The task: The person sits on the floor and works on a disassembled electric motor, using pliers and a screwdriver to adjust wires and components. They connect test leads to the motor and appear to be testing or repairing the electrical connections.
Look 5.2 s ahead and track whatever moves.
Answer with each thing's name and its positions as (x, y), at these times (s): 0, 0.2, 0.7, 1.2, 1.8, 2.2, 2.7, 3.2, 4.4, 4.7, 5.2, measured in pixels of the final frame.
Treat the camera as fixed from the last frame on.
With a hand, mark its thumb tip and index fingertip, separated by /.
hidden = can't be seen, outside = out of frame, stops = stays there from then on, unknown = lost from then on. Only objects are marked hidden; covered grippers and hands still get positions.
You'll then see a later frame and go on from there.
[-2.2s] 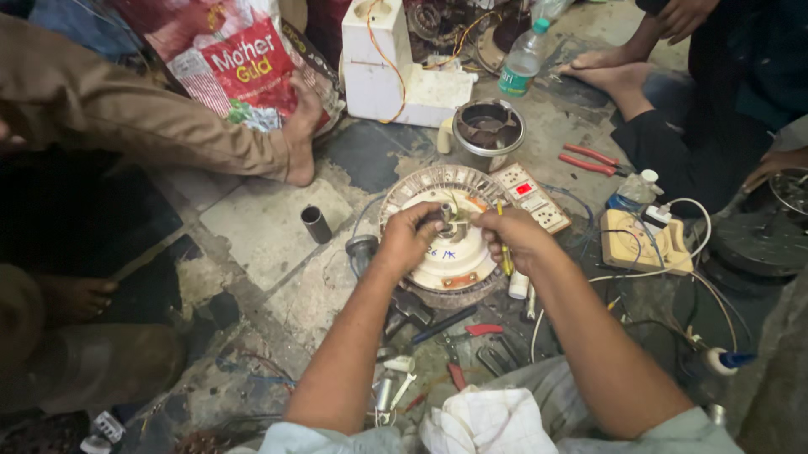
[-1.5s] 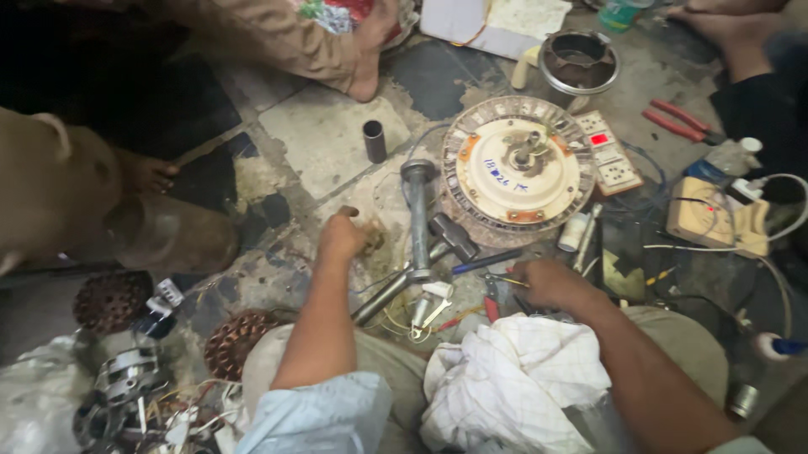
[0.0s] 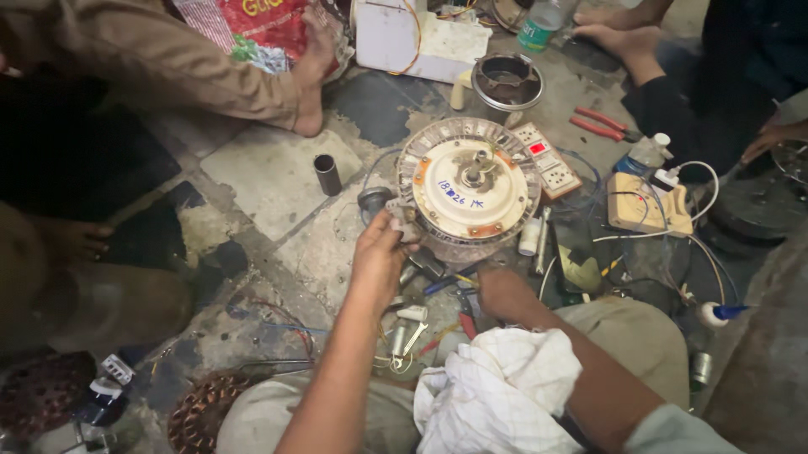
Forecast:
yellow-handled screwdriver: (472, 282) (470, 261) (463, 247) (455, 232) (457, 233) (458, 230) (460, 232) (465, 222) (467, 207) (468, 203) (457, 208)
small grey-white terminal connector block: (401, 219) (411, 217) (428, 222) (435, 222) (438, 221) (436, 219) (437, 221) (437, 223) (431, 226) (428, 231) (426, 235)
left hand: (397, 219)/(404, 203) (411, 223)/(415, 204) (427, 228)/(428, 206) (437, 228)/(433, 209) (441, 227)/(435, 209) (441, 227)/(434, 211) (440, 231)/(434, 207) (438, 236)/(439, 209) (434, 235)/(435, 205) (419, 231)/(433, 212) (420, 227)/(429, 224)
right hand: (475, 281)/(477, 273) (465, 263)/(462, 236) (441, 243)/(467, 224) (450, 242)/(472, 236) (454, 241)/(473, 232) (454, 240)/(475, 230) (456, 241)/(477, 232) (444, 245)/(482, 231) (445, 243)/(477, 230) (452, 240)/(484, 209) (459, 223)/(463, 216)

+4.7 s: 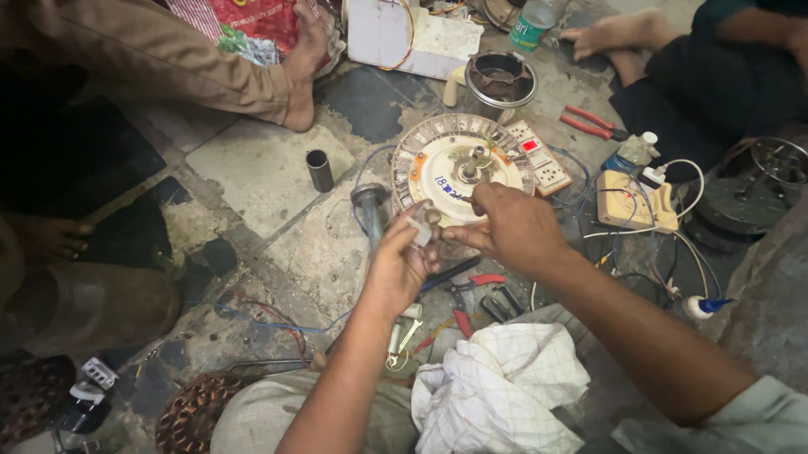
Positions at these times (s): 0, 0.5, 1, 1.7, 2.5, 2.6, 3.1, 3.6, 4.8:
yellow-handled screwdriver: (463, 199) (452, 203) (448, 213) hidden hidden (440, 278) (450, 303) stops
red-handled cutting pliers: (466, 296) (466, 296) (466, 296) (466, 296) (466, 296) (466, 296) (466, 296) hidden (430, 273)
small grey-white terminal connector block: (423, 227) (420, 232) (424, 232) (413, 237) (384, 221) (366, 209) (409, 222) (400, 212) (416, 215)
left hand: (413, 228)/(427, 208) (414, 223)/(423, 220) (410, 214)/(427, 221) (395, 211)/(424, 239) (361, 202)/(395, 216) (350, 197)/(383, 205) (404, 213)/(413, 208) (386, 203)/(402, 196) (395, 200)/(421, 203)
right hand: (448, 236)/(479, 205) (456, 219)/(460, 211) (452, 242)/(464, 214) (431, 247)/(456, 219) (433, 276)/(459, 253) (431, 289)/(447, 268) (458, 328)/(478, 269) (465, 315)/(471, 256) (452, 284)/(433, 265)

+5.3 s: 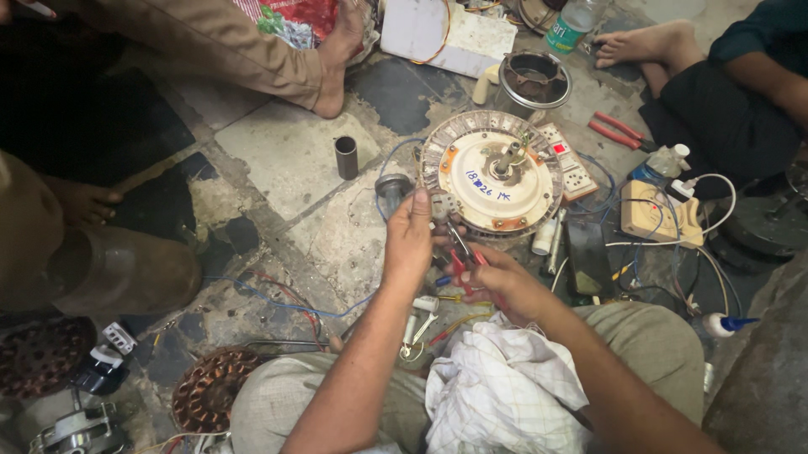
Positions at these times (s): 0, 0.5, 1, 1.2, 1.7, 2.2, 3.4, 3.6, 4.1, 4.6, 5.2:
red-handled cutting pliers: (465, 260) (464, 259) (467, 258) (470, 259) (474, 258) (469, 258) (476, 271) (485, 275) (465, 260) (465, 262) (475, 261)
right hand: (475, 274)/(453, 258) (473, 277)/(455, 252) (475, 277)/(451, 252) (474, 285)/(453, 257) (486, 282)/(461, 253) (485, 276)/(456, 253) (495, 288)/(462, 265) (479, 296)/(478, 247) (463, 287)/(465, 232) (460, 283)/(458, 245) (472, 289)/(470, 237)

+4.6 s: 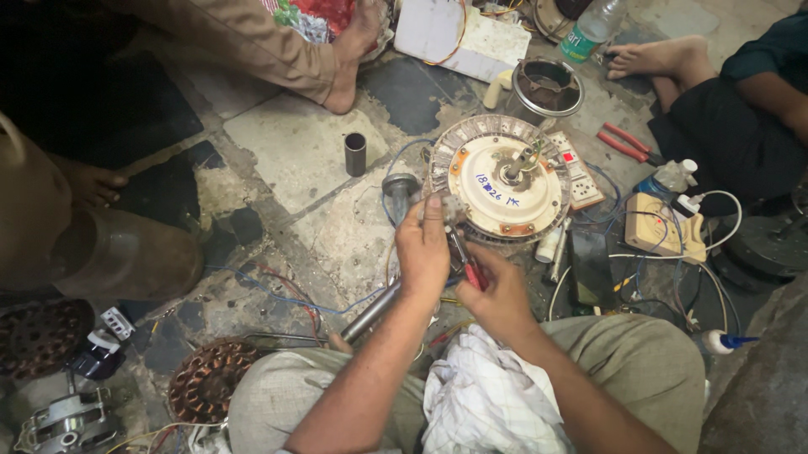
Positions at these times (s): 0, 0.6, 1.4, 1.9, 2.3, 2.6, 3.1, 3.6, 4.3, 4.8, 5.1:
red-handled cutting pliers: (468, 265) (479, 265) (515, 303) (467, 319) (487, 295) stops
small grey-white terminal connector block: (452, 209) (452, 210) (411, 190) (409, 201) (428, 218) (487, 234) (562, 159) (526, 153) (506, 143) (501, 158) (501, 159)
left hand: (434, 199)/(448, 200) (432, 196)/(453, 195) (393, 184)/(413, 177) (408, 206)/(412, 172) (415, 195)/(432, 203) (494, 236)/(489, 229) (507, 169)/(501, 153) (501, 170)/(502, 156) (489, 193)/(474, 165) (499, 190)/(487, 176) (498, 194)/(487, 179)
right hand: (462, 286)/(462, 247) (475, 293)/(474, 241) (512, 296)/(496, 275) (456, 327)/(467, 289) (489, 277)/(482, 264) (519, 241)/(498, 230) (579, 160)/(564, 159) (540, 150)/(530, 148) (525, 155)/(528, 143) (520, 173)/(523, 161) (518, 178)/(517, 155)

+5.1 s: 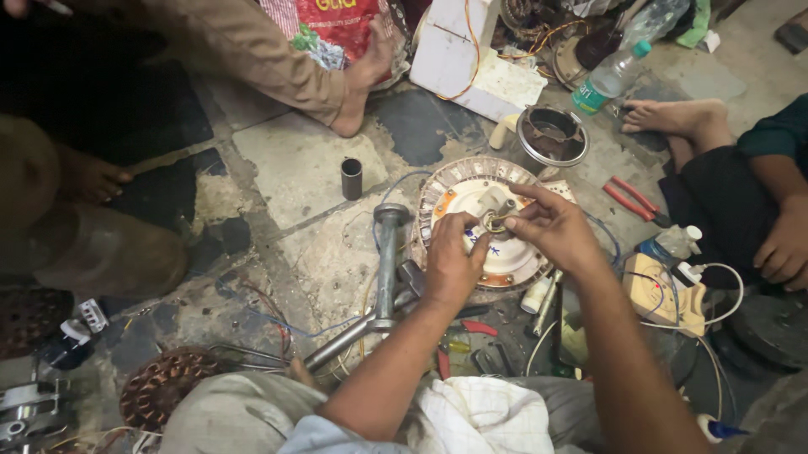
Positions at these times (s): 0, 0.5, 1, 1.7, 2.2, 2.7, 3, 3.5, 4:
small grey-white terminal connector block: (496, 202) (524, 211) hidden hidden hidden hidden hidden hidden hidden
left hand: (486, 237)/(476, 221) (490, 243)/(496, 210) (263, 288)/(258, 281) (324, 301)/(328, 294) (442, 333)/(441, 309) (491, 199)/(477, 190) (475, 198)/(475, 194) (491, 188)/(481, 200) (504, 186)/(503, 194)
right hand: (511, 223)/(513, 200) (528, 214)/(526, 210) (543, 288)/(537, 295) (423, 361)/(418, 354) (452, 308)/(430, 314) (502, 266)/(487, 280) (466, 279)/(458, 285) (467, 296)/(469, 286) (554, 216)/(556, 212)

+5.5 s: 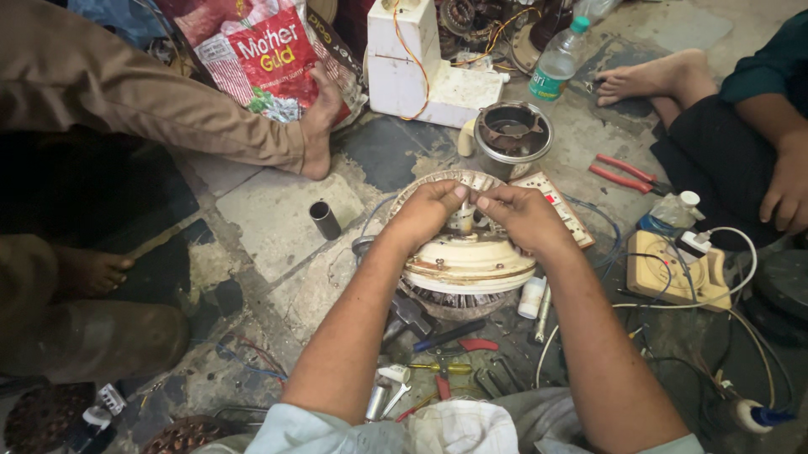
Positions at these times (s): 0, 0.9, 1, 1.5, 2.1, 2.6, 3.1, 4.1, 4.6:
cream ceiling fan motor: (467, 252) (483, 253) (483, 255) (485, 254) (489, 256) stops
left hand: (466, 191)/(476, 197) (476, 189)/(480, 197) (479, 190)/(484, 197) (485, 190)/(489, 197) (488, 192)/(491, 199) (488, 191)/(488, 198) (494, 192)/(491, 202) (485, 196)/(494, 204) (483, 195)/(490, 203)
right hand: (479, 202)/(475, 204) (521, 191)/(517, 187) (509, 199)/(500, 190) (508, 214)/(503, 201) (498, 226)/(499, 218) (498, 223)/(498, 216) (501, 225)/(507, 216) (503, 213)/(503, 206) (505, 211)/(507, 203)

